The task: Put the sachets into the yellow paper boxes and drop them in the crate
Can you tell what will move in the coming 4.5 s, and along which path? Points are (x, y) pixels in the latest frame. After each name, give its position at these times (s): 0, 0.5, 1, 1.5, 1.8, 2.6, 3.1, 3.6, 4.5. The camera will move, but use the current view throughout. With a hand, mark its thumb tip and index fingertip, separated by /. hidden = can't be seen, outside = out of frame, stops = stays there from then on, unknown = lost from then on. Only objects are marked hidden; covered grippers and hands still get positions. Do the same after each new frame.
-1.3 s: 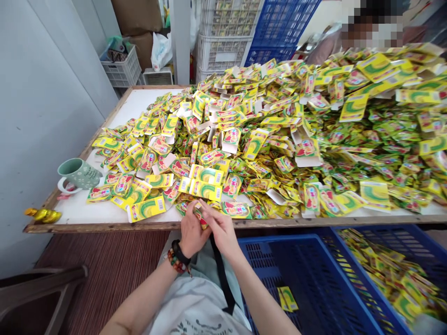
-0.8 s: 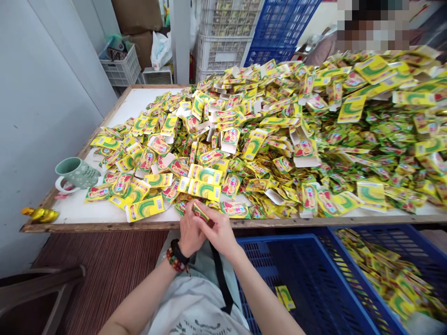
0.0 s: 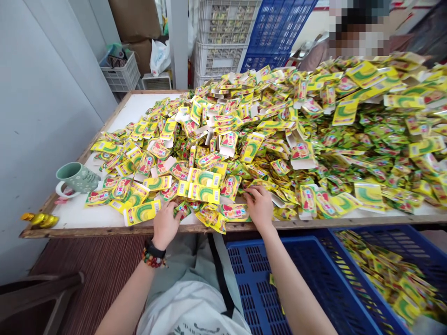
yellow paper box: (142, 213) (142, 213) (142, 213) (155, 212) (186, 220) (205, 226) (201, 223) (202, 225) (205, 221)
bunch of yellow-green sachets: hidden (262, 193) (216, 219) (223, 217) (220, 217) (218, 220) (219, 214) (215, 213) hidden
left hand: (181, 210)/(178, 208) (180, 206)/(178, 203) (202, 215)/(202, 213) (164, 218)/(153, 200) (191, 233)/(176, 210) (206, 230)/(208, 211) (209, 228)/(203, 209) (209, 227)/(204, 212) (212, 227)/(206, 213)
right hand: (245, 192)/(242, 192) (252, 187)/(251, 186) (218, 212)/(218, 210) (223, 207)/(223, 205) (221, 207)/(222, 203) (222, 208)/(217, 211) (216, 215)/(211, 200) (214, 211)/(211, 200) (207, 221)/(206, 204)

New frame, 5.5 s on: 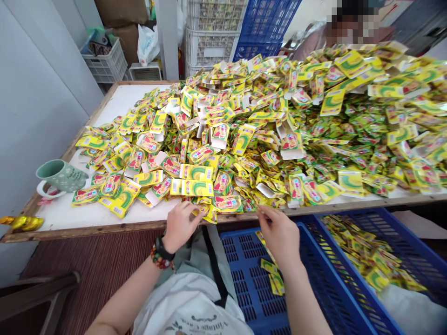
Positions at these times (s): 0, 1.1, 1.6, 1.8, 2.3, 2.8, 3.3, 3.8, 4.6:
yellow paper box: hidden hidden hidden (168, 183) (207, 203) (206, 209) (197, 208) (204, 210) (208, 214)
bunch of yellow-green sachets: hidden (208, 204) (235, 211) (236, 212) (235, 208) (212, 200) hidden hidden hidden
left hand: (204, 213)/(200, 213) (203, 198)/(202, 193) (187, 183)/(175, 180) (187, 192)/(180, 190) (212, 215)/(210, 202) (213, 209)/(205, 189) (203, 208)/(197, 195) (210, 215)/(204, 201) (217, 228)/(207, 202)
right hand: (257, 212)/(255, 205) (206, 200)/(210, 197) (233, 205)/(233, 202) (234, 207)/(235, 204) (238, 204)/(239, 199) (219, 199)/(211, 194) (203, 201)/(199, 192) (207, 205)/(208, 188) (219, 221)/(211, 211)

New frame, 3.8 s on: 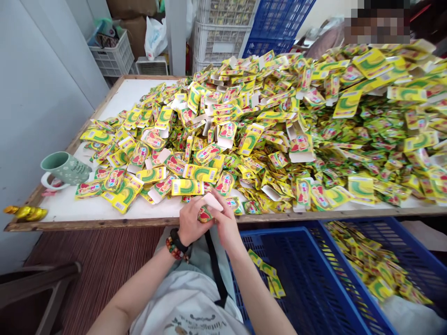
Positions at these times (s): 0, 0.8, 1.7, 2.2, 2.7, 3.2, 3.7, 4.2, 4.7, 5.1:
yellow paper box: (188, 187) (188, 187) (188, 187) (188, 187) (188, 187) (188, 187) (188, 189) (197, 213) (208, 216) (202, 217)
bunch of yellow-green sachets: hidden hidden (240, 205) (216, 208) (216, 215) (212, 218) (236, 210) (222, 203) (220, 208) hidden
left hand: (214, 215)/(208, 201) (220, 229)/(212, 202) (198, 198)/(200, 198) (212, 206)/(208, 206) (212, 209)/(212, 214) (213, 211)/(206, 207) (178, 196)/(180, 180) (182, 206)/(192, 202) (208, 221)/(206, 202) (211, 220)/(203, 201)
right hand: (211, 205)/(212, 188) (223, 222)/(215, 211) (236, 206)/(241, 203) (209, 214)/(215, 196) (217, 225)/(215, 198) (211, 217)/(216, 214) (232, 207)/(233, 203) (223, 200)/(220, 197) (223, 206)/(217, 208) (205, 207)/(202, 204)

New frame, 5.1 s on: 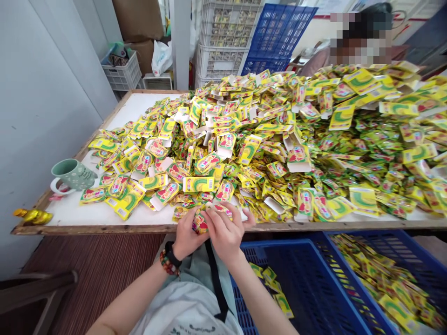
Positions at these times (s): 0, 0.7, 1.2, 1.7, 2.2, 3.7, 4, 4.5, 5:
yellow paper box: (201, 222) (204, 223) (232, 241) hidden hidden hidden hidden hidden hidden
yellow paper box: (198, 184) (198, 184) (198, 184) (198, 184) (198, 184) (204, 215) (202, 214) (206, 221) (201, 215)
bunch of yellow-green sachets: hidden hidden hidden (256, 204) (207, 221) (208, 201) hidden hidden hidden
left hand: (210, 227)/(202, 207) (210, 230)/(203, 205) (212, 240)/(209, 215) (180, 211)/(177, 212) (209, 224)/(208, 215) (213, 221)/(199, 197) (208, 218)/(201, 200) (211, 230)/(206, 212) (208, 226)/(204, 207)
right hand: (204, 213)/(200, 210) (204, 214)/(201, 205) (234, 238)/(227, 223) (252, 199)/(249, 199) (207, 216)/(205, 206) (212, 208)/(207, 196) (210, 216)/(200, 202) (203, 217)/(198, 204) (199, 220)/(195, 207)

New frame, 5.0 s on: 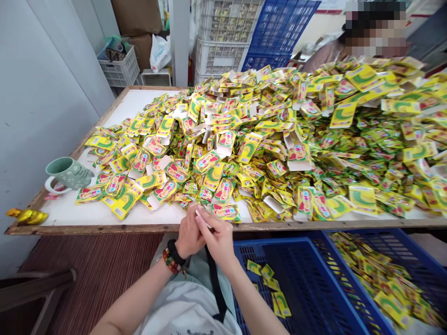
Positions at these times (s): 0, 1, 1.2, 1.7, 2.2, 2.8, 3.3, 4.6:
yellow paper box: (200, 216) (202, 221) (203, 221) (202, 220) (202, 217) (220, 250) hidden hidden
bunch of yellow-green sachets: hidden hidden hidden hidden hidden hidden (206, 194) (203, 209)
left hand: (207, 226)/(203, 207) (209, 226)/(203, 207) (211, 228)/(204, 207) (211, 227)/(204, 206) (209, 228)/(203, 208) (223, 244)/(220, 244) (173, 198)/(181, 198) (197, 201)/(192, 205)
right hand: (198, 220)/(194, 207) (204, 214)/(197, 201) (205, 213)/(200, 201) (205, 212)/(199, 202) (200, 224)/(197, 206) (229, 241)/(220, 228) (209, 197)/(206, 187) (211, 206)/(207, 204)

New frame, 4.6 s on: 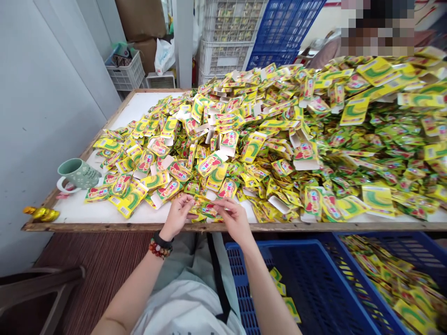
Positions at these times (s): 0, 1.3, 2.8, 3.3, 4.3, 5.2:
yellow paper box: hidden (236, 204) (206, 219) (200, 214) (200, 218) (248, 299)
bunch of yellow-green sachets: (205, 208) (231, 215) hidden hidden hidden hidden
left hand: (198, 200)/(194, 204) (224, 216)/(222, 200) (214, 225)/(207, 210) (209, 222)/(203, 205) (209, 223)/(203, 206) (173, 194)/(173, 194)
right hand: (213, 206)/(209, 203) (240, 207)/(243, 195) (209, 212)/(214, 192) (200, 218)/(195, 205) (193, 219)/(193, 202) (201, 190)/(197, 187)

